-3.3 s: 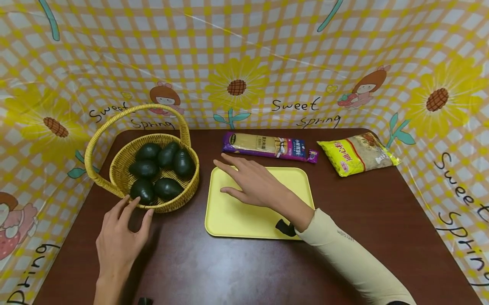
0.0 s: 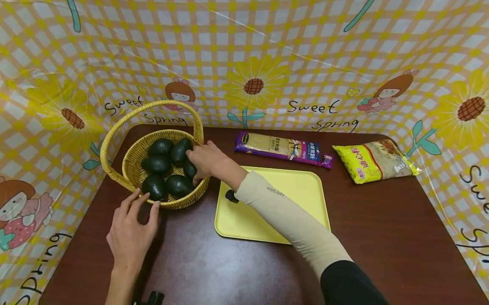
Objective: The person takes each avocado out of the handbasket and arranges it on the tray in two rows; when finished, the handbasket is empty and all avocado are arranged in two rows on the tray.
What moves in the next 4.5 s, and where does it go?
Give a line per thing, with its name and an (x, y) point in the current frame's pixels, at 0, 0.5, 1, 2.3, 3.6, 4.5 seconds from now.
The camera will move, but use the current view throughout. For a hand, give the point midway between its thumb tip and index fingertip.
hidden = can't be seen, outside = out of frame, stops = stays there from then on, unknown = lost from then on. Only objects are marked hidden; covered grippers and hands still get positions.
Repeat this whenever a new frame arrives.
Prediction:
dark green avocado: (192, 166) (191, 165) (195, 158) (229, 161) (235, 178) (234, 178)
right hand: (206, 171) (203, 165) (207, 158) (241, 161) (245, 178) (244, 178)

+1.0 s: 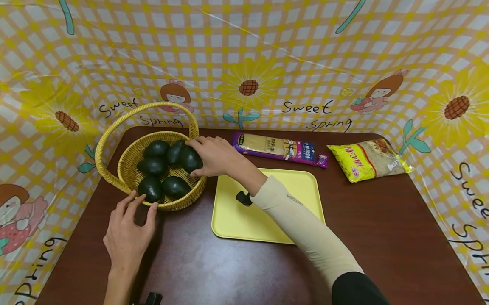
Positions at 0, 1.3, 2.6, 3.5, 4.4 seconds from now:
dark green avocado: (191, 159) (225, 162) (231, 178) stops
right hand: (203, 159) (237, 162) (241, 178) (240, 178) (230, 171)

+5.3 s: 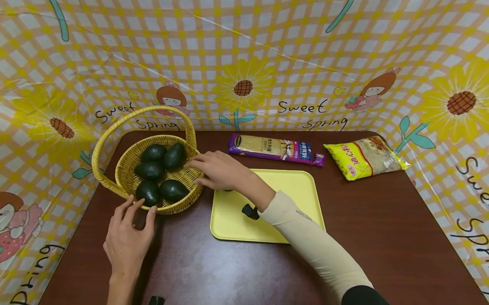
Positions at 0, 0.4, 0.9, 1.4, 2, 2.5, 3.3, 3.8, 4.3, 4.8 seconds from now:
dark green avocado: (174, 191) (174, 191) (174, 191) (172, 191) (171, 190) (171, 188) (171, 185) (172, 184) (173, 180) (177, 177)
right hand: (203, 175) (194, 181) (186, 188) (182, 193) (183, 189) (182, 187) (182, 187) (182, 184) (184, 180) (188, 178)

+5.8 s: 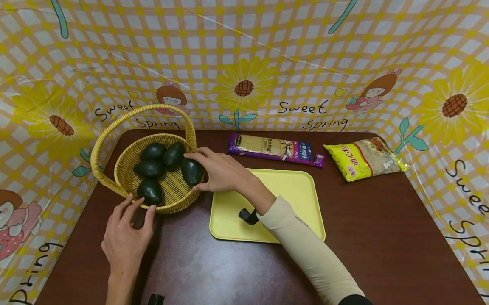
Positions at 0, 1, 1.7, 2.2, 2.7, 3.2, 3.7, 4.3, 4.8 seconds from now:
dark green avocado: (193, 171) (205, 172) (219, 174) (226, 174) (234, 170) (244, 171) (249, 174) (248, 178) (248, 179)
right hand: (202, 172) (215, 174) (229, 175) (237, 174) (245, 172) (254, 171) (259, 174) (258, 178) (258, 179)

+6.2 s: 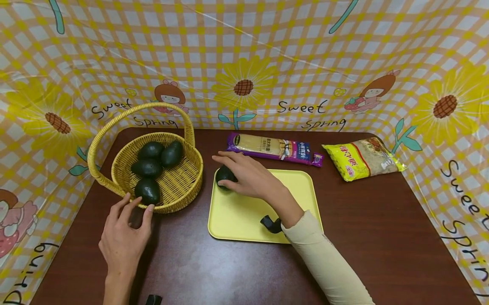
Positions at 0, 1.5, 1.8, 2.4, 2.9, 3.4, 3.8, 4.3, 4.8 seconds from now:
dark green avocado: (147, 191) (147, 191) (147, 191) (148, 191) (147, 194) (148, 194) (149, 194) (154, 191) (161, 183)
right hand: (229, 170) (181, 185) (176, 185) (168, 190) (160, 194) (161, 194) (162, 194) (165, 191) (172, 184)

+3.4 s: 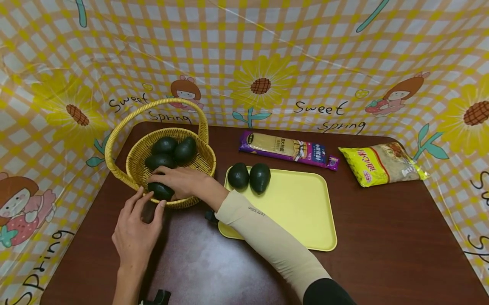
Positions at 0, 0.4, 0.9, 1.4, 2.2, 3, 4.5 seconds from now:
dark green avocado: (161, 190) (162, 190) (167, 187) (174, 179) (190, 173) (213, 169) (254, 172)
right hand: (173, 191) (174, 190) (178, 187) (184, 181) (200, 175) (222, 172) (263, 173)

